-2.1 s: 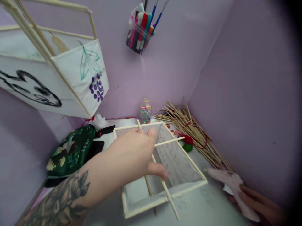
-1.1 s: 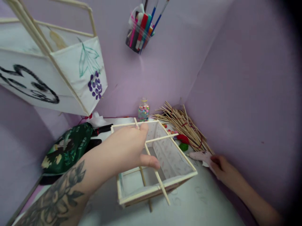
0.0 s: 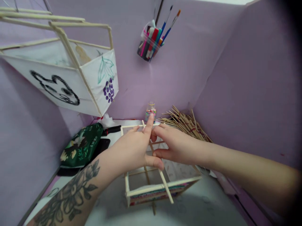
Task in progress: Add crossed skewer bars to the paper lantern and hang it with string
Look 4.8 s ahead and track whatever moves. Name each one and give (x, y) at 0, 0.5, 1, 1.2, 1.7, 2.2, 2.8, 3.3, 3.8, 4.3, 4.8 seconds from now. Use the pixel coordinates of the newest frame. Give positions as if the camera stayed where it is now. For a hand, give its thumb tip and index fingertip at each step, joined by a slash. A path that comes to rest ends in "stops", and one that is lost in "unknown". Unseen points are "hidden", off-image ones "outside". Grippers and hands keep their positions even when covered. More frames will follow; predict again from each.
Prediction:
left hand: (164, 167)/(150, 115) (160, 163)/(150, 112) (101, 145)/(98, 144) (108, 148)/(108, 149) (110, 150)/(110, 151) (112, 152)/(107, 157) (60, 136)/(83, 129) (76, 134)/(70, 132) (115, 147)/(116, 142) (117, 151)/(117, 148) (117, 152)/(116, 150)
right hand: (154, 152)/(153, 144) (152, 154)/(154, 145) (153, 154)/(154, 146) (154, 155)/(154, 147) (154, 154)/(153, 146) (154, 155)/(155, 147) (154, 157)/(156, 147) stops

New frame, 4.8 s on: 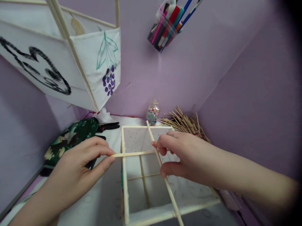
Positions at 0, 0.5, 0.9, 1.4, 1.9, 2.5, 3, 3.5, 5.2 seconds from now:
left hand: (113, 159)/(113, 156) (113, 158)/(114, 157) (112, 160)/(114, 158) (112, 159)/(113, 159) (113, 159)/(113, 160) (111, 160)/(112, 160) (107, 160)/(110, 143) (106, 165)/(111, 151) (140, 178)/(122, 183)
right hand: (160, 171)/(161, 156) (161, 169)/(162, 156) (161, 168)/(162, 157) (160, 170)/(162, 157) (160, 170)/(161, 155) (160, 169)/(161, 155) (159, 168)/(160, 155) (159, 168)/(165, 156) (260, 161)/(258, 172)

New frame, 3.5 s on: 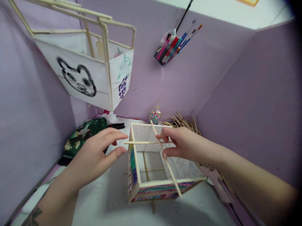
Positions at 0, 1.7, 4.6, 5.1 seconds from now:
single bamboo skewer: hidden hidden (216, 143) (226, 110)
red string: hidden (226, 138) (226, 138) (247, 136)
left hand: (125, 147)/(128, 137) (151, 151)/(138, 157) unknown
right hand: (163, 153)/(168, 144) (236, 148)/(236, 157) (217, 141)/(210, 144) (232, 119)/(225, 120)

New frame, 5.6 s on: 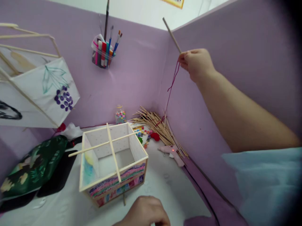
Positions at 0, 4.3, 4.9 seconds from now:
black pruning shears: hidden outside (204, 203)
red string: (172, 85) (162, 125) (162, 125)
right hand: (187, 56)/(177, 66) outside (204, 221)/(199, 208)

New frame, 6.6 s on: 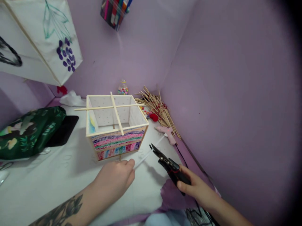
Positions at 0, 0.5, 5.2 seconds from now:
translucent glue stick: (148, 153) (137, 163) (153, 169)
right hand: (177, 183)/(177, 180) (172, 179)/(176, 176) (158, 159)/(156, 161)

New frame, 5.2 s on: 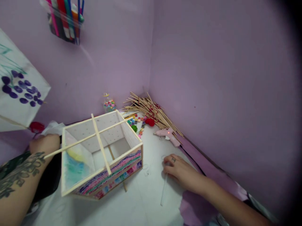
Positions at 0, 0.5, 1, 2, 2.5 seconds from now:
pink hot glue gun: (167, 135) (169, 135) (174, 133) (167, 143) (166, 145)
right hand: (167, 172)/(165, 176) (177, 140)/(178, 140) (177, 140)/(179, 137) (177, 141)/(174, 138) (175, 151)/(167, 147)

